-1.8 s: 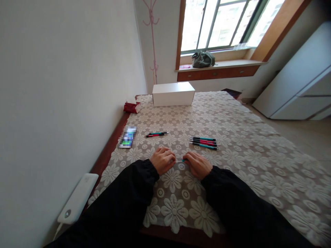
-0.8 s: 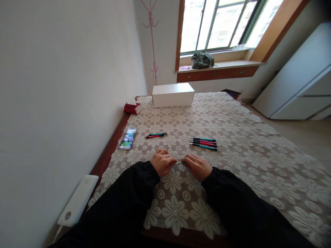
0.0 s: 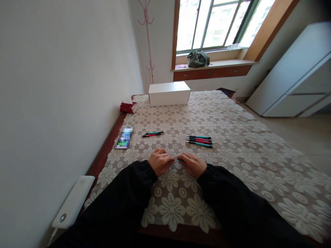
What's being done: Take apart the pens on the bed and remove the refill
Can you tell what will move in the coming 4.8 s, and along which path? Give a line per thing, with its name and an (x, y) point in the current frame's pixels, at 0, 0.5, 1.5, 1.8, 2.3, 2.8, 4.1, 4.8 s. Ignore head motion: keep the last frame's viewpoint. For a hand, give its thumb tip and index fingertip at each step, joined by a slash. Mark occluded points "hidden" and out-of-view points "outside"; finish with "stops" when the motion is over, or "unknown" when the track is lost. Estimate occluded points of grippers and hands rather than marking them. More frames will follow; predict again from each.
left hand: (174, 163)/(174, 162) (175, 163)/(173, 157) (167, 159)/(168, 158) (172, 162)/(173, 160) (174, 163)/(175, 162) (174, 163)/(175, 161) (173, 161)/(171, 161) (172, 160)/(169, 163)

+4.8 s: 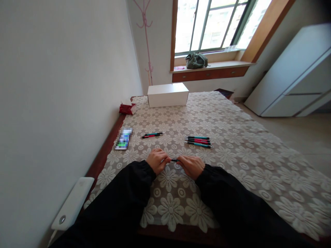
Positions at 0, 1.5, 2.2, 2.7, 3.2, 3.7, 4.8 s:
blue pen: (176, 161) (177, 157) (177, 153) (180, 157) (193, 146) (200, 145) (201, 146)
black pen grip tip: (172, 161) (169, 156) (168, 153) (170, 155) (184, 145) (191, 144) hidden
red pen: (151, 136) (151, 136) (151, 136) (151, 136) (151, 136) (151, 136) (180, 160)
left hand: (171, 160)/(168, 163) (167, 156)/(165, 159) (165, 152)/(164, 158) (168, 155)/(166, 159) (161, 152)/(160, 146) (148, 145)/(147, 137) (178, 169)/(180, 166)
right hand: (178, 162)/(178, 163) (181, 158)/(182, 160) (190, 154)/(185, 153) (194, 159)/(186, 158) (201, 149)/(200, 148) (208, 148)/(208, 148) (179, 159)/(177, 161)

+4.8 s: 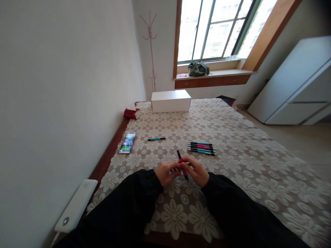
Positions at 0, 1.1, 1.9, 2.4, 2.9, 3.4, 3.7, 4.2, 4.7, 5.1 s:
black pen grip tip: (179, 155) hidden (175, 169) (173, 168) (173, 167) (172, 166) (174, 168) (174, 166) (170, 160) (170, 163)
left hand: (181, 174)/(182, 171) (175, 168)/(174, 173) (175, 169)/(171, 175) (178, 172)/(176, 167) (177, 170)/(175, 167) (176, 169)/(175, 169) (175, 168)/(172, 174) (175, 167)/(172, 171) (169, 161)/(171, 163) (172, 165)/(174, 165)
right hand: (182, 164)/(180, 166) (178, 171)/(183, 173) (178, 170)/(182, 172) (179, 169)/(181, 171) (179, 169)/(179, 169) (179, 170)/(178, 169) (179, 169)/(178, 170) (179, 168)/(179, 168) (187, 163)/(185, 163) (183, 166)/(180, 160)

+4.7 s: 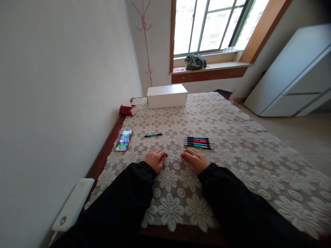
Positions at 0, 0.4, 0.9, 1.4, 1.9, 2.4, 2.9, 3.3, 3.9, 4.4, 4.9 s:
red pen: (183, 157) (183, 156) (183, 158) (183, 157) (186, 155) (188, 156) (194, 153) (193, 153) (193, 155) (191, 152) (192, 155)
left hand: (165, 157)/(167, 158) (169, 161)/(170, 160) (166, 161)/(168, 160) (170, 164)/(169, 162) (168, 164)/(169, 161) (169, 164)/(170, 162) (166, 165)/(168, 163) (165, 163)/(166, 162) (157, 159)/(164, 157) (166, 159)/(168, 158) (169, 164)/(170, 161)
right hand: (184, 157)/(181, 158) (179, 161)/(176, 155) (183, 159)/(181, 161) (182, 160)/(180, 162) (187, 155)/(186, 154) (193, 155)/(186, 157) (194, 153)/(192, 153) (193, 154)/(192, 154) (194, 154)/(190, 157) (191, 153)/(188, 153) (191, 156)/(190, 156)

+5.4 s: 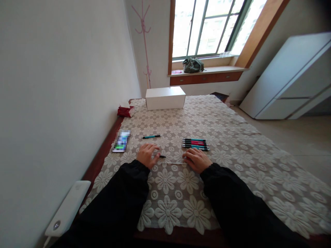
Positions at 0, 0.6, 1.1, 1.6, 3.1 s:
left hand: (158, 154)/(159, 150) (129, 142)/(128, 139) (115, 144)/(116, 138) (115, 149)/(117, 139) (117, 149)/(119, 138)

